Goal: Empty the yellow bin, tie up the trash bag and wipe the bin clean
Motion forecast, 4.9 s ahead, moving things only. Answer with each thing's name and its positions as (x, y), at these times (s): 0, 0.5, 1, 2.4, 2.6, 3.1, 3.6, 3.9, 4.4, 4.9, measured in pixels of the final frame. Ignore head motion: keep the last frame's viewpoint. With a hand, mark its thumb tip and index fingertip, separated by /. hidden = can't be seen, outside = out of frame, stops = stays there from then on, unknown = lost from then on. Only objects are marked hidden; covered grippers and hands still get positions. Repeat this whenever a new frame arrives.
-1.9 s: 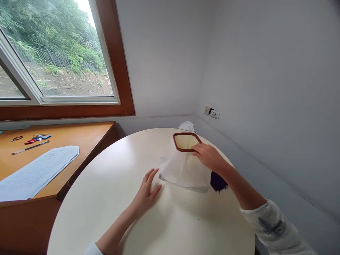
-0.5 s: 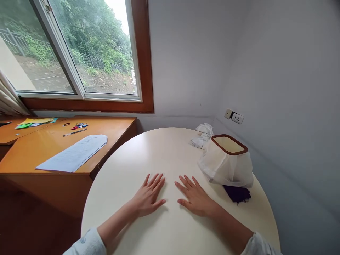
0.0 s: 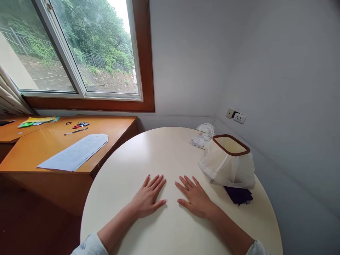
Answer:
yellow plastic bin: (228, 159) (228, 159) (228, 159) (186, 169) (179, 176) (181, 177) (180, 174) (179, 173) (171, 171) (170, 167)
brown bin rim ring: (231, 145) (231, 145) (231, 145) (188, 155) (179, 162) (183, 160) (181, 154) (179, 156) (161, 135) (161, 148)
translucent white bin liner: (227, 168) (227, 168) (227, 168) (182, 187) (175, 200) (180, 203) (178, 198) (174, 193) (170, 187) (174, 185)
right hand: (179, 199)/(176, 183) (180, 198)/(176, 182) (180, 198)/(176, 182) (189, 171)/(189, 171) (183, 180)/(182, 180) (183, 176)/(201, 152) (183, 177)/(197, 155) (182, 178)/(196, 156) (183, 178)/(190, 159) (186, 176)/(180, 164)

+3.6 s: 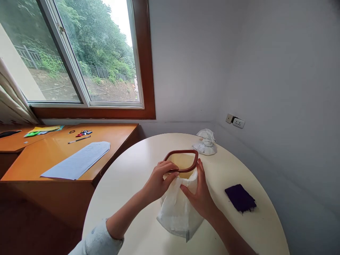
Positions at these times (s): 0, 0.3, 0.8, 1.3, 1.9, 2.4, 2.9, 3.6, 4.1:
yellow plastic bin: (181, 181) (180, 180) (172, 177) (171, 174) stops
brown bin rim ring: (181, 161) (179, 163) (162, 144) (161, 156) (224, 149) (217, 163) (216, 167) (215, 173) (215, 173)
translucent white bin liner: (180, 205) (176, 201) (171, 194) (176, 192) (176, 192) (176, 192) (176, 192) (172, 193) (171, 193)
left hand: (178, 172)/(180, 173) (177, 177)/(181, 178) (161, 162)/(166, 161) (160, 174)/(165, 176) (166, 169)/(168, 162) (164, 175)/(167, 169) (162, 174)/(166, 169) (152, 171)/(153, 171) unknown
right hand: (184, 184)/(197, 162) (183, 185)/(196, 163) (184, 185)/(190, 165) (187, 182)/(181, 171) (218, 171)/(214, 168) (212, 175)/(213, 177) (212, 176)/(213, 179) (196, 176)/(196, 177) (196, 169)/(193, 167)

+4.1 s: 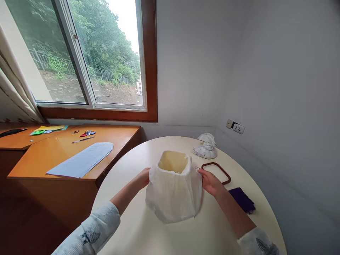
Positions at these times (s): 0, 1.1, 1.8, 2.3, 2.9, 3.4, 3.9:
translucent white bin liner: (174, 191) (174, 180) (174, 192) (151, 181) (132, 173) (131, 185) (133, 180)
right hand: (197, 170)/(195, 168) (229, 181)/(219, 179) (175, 211)/(168, 207) (192, 190)/(187, 189) (190, 187)/(184, 183) stops

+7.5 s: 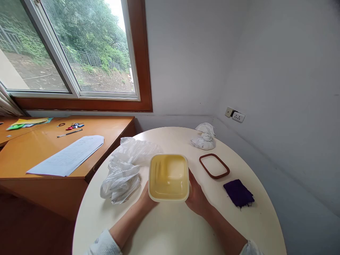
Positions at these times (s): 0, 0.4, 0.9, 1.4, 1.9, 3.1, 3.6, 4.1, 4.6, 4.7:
yellow plastic bin: (169, 177) (170, 172) (173, 167) stops
right hand: (178, 192)/(188, 166) (180, 189)/(185, 167) (183, 185)/(183, 169) (182, 184)/(183, 170) (183, 184)/(182, 170) (212, 174)/(211, 167) (211, 147)/(210, 145) (205, 132)/(207, 130) (211, 132)/(211, 130) (216, 135)/(216, 132)

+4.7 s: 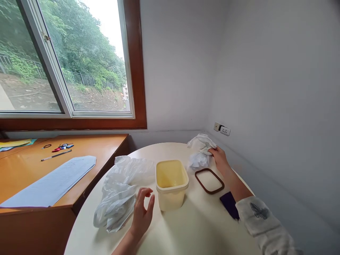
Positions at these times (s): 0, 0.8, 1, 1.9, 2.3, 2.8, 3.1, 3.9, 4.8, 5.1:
white trash bag with twisted neck: (201, 150) (201, 253) (194, 249) (191, 245) (184, 243) (194, 250) outside (206, 241) (195, 242) (196, 234)
left hand: (152, 195)/(153, 194) (190, 222)/(191, 217) (188, 227)/(187, 220) (187, 230)/(183, 219) (172, 218)/(172, 211) (182, 211)/(177, 206) (177, 211)/(176, 211) (179, 230)/(180, 203) (175, 219)/(180, 220) (175, 212)/(178, 213)
right hand: (208, 149)/(208, 146) (192, 222)/(189, 220) (184, 222)/(181, 203) (191, 216)/(184, 207) (185, 228)/(180, 219) (186, 227)/(180, 202) (194, 213)/(196, 214) (210, 196)/(210, 201) (205, 188)/(205, 191) (206, 186)/(203, 187)

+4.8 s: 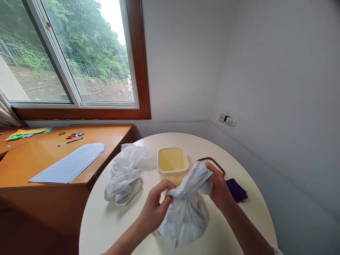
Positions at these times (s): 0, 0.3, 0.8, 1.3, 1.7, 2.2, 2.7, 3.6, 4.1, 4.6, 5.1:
yellow plastic bin: (173, 166) (173, 166) (173, 166) (173, 166) (173, 166) (173, 166) (173, 166) (173, 166) (173, 166) (176, 179) (175, 183)
white trash bag with twisted neck: (185, 208) (186, 201) (185, 209) (181, 205) (170, 199) (150, 152) (173, 140) (183, 157) (189, 154) (190, 158) (190, 153)
left hand: (173, 196)/(178, 197) (173, 189)/(176, 191) (175, 193)/(180, 194) (175, 199)/(170, 169) (160, 213)/(163, 216) (128, 146)/(135, 142) (170, 123)/(173, 126) (178, 154)/(179, 148) (173, 171)/(177, 164) (172, 168)/(173, 168) (181, 171)/(181, 164)
right hand: (203, 171)/(203, 175) (205, 171)/(202, 171) (194, 201)/(189, 190) (202, 171)/(203, 167) (214, 153)/(212, 158) unknown

